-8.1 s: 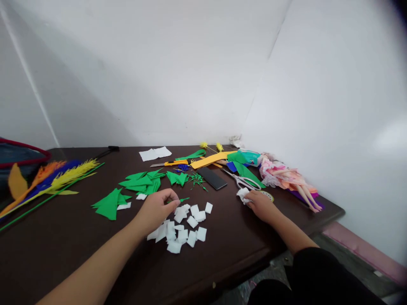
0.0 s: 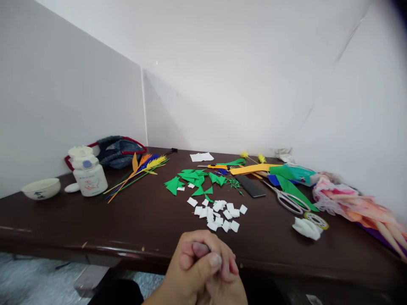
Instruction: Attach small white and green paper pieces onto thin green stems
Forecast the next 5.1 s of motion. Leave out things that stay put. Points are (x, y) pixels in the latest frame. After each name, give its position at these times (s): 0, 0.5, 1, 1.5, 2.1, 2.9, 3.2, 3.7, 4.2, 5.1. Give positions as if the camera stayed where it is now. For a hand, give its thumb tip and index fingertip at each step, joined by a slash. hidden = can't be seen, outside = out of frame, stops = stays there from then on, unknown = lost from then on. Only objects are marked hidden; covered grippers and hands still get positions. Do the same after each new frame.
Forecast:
left hand: (219, 252)/(219, 266) (229, 224)/(227, 244) (201, 170)/(201, 165) (202, 180)/(206, 181) (202, 184)/(203, 185) (210, 182)/(210, 186) (212, 181)/(212, 188) (213, 185)/(215, 188) (211, 182)/(209, 189) (209, 181)/(206, 185)
right hand: (200, 259)/(190, 243) (210, 271)/(215, 230) (229, 190)/(224, 189) (214, 199)/(214, 198) (208, 200)/(206, 201) (211, 185)/(212, 184) (214, 186)/(214, 186) (215, 185)/(216, 186) (219, 180)/(220, 181) (211, 185)/(212, 184)

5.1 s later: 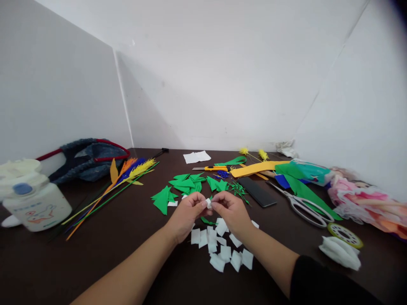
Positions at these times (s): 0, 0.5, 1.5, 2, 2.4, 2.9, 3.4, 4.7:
small white paper piece: (209, 203) (210, 201) (215, 202) (218, 205) (215, 207) (207, 208) (209, 209) hidden
left hand: (209, 201)/(205, 206) (207, 197)/(204, 205) (218, 205)/(214, 210) (221, 203)/(218, 212) (218, 202)/(213, 214) (209, 207)/(205, 215) (211, 209)/(208, 218) (218, 214)/(216, 218)
right hand: (213, 205)/(213, 204) (211, 207)/(214, 206) (218, 204)/(214, 201) (220, 204)/(220, 203) (217, 206)/(221, 206) (212, 209)/(206, 208) (213, 212)/(213, 215) (215, 214)/(218, 217)

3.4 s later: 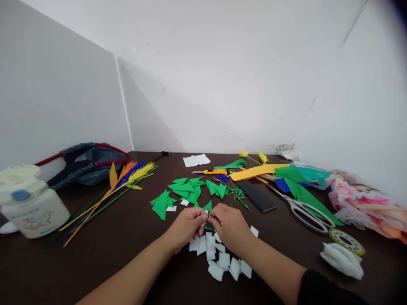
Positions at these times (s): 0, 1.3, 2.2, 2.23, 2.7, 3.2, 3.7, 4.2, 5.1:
thin green stem: hidden hidden hidden hidden hidden hidden (198, 207) (213, 206) (216, 205)
small white paper piece: (207, 214) hidden hidden hidden hidden (201, 211) (210, 211) (215, 212) (216, 212)
left hand: (209, 215)/(206, 224) (216, 220)/(215, 224) (207, 208)/(208, 214) (206, 208)/(208, 212) (200, 210)/(200, 211) (202, 211)/(201, 208) (212, 211)/(206, 205) (216, 209)/(217, 214) (221, 208)/(215, 219)
right hand: (211, 218)/(211, 221) (214, 219)/(217, 223) (219, 209)/(215, 212) (219, 210)/(215, 212) (225, 198)/(231, 214) (230, 192)/(237, 209) (210, 214)/(205, 209) (217, 209)/(222, 214) (213, 217)/(215, 211)

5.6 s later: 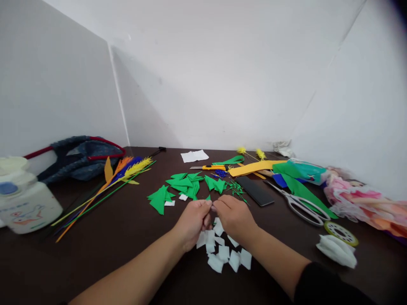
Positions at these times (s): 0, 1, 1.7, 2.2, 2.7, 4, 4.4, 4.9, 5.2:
small white paper piece: (212, 205) (186, 198) hidden hidden hidden hidden hidden hidden hidden
small white paper piece: (204, 209) (204, 209) (204, 209) (204, 209) (204, 209) (212, 199) (205, 203) (206, 200) (209, 201)
left hand: (213, 199)/(212, 214) (188, 191)/(189, 197) (198, 198)/(195, 206) (200, 194)/(198, 201) (201, 194)/(201, 196) (196, 209)/(191, 212) (205, 204)/(207, 208) (206, 200)/(204, 204) (210, 201)/(211, 207)
right hand: (216, 207)/(216, 212) (227, 190)/(236, 203) (222, 202)/(227, 209) (228, 198)/(224, 198) (209, 213)/(204, 206) (215, 196)/(217, 196) (208, 202)/(208, 201) (208, 202)/(207, 197) (212, 202)/(211, 202)

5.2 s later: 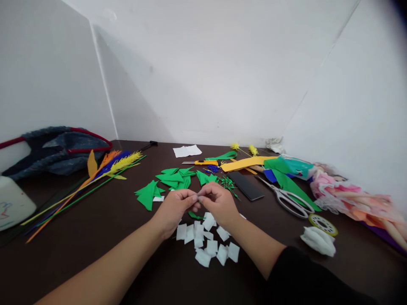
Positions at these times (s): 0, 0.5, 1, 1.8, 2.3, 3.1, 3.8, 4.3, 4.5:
small white paper piece: (198, 197) (202, 196) (197, 193) (174, 206) (175, 205) (192, 197) (203, 204) (205, 200) (202, 204)
left hand: (199, 197)/(200, 202) (203, 194)/(199, 200) (202, 193)/(205, 200) (171, 193)/(171, 196) (174, 205)/(175, 203) (193, 202)/(190, 200) (203, 198)/(200, 202) (185, 201)/(183, 204) (190, 193)/(187, 200)
right hand: (201, 198)/(199, 198) (200, 199)/(202, 192) (201, 195)/(198, 193) (205, 194)/(204, 197) (201, 196)/(202, 203) (201, 200)/(199, 197) (207, 199)/(206, 199) (210, 196)/(211, 196) (208, 199)/(208, 199)

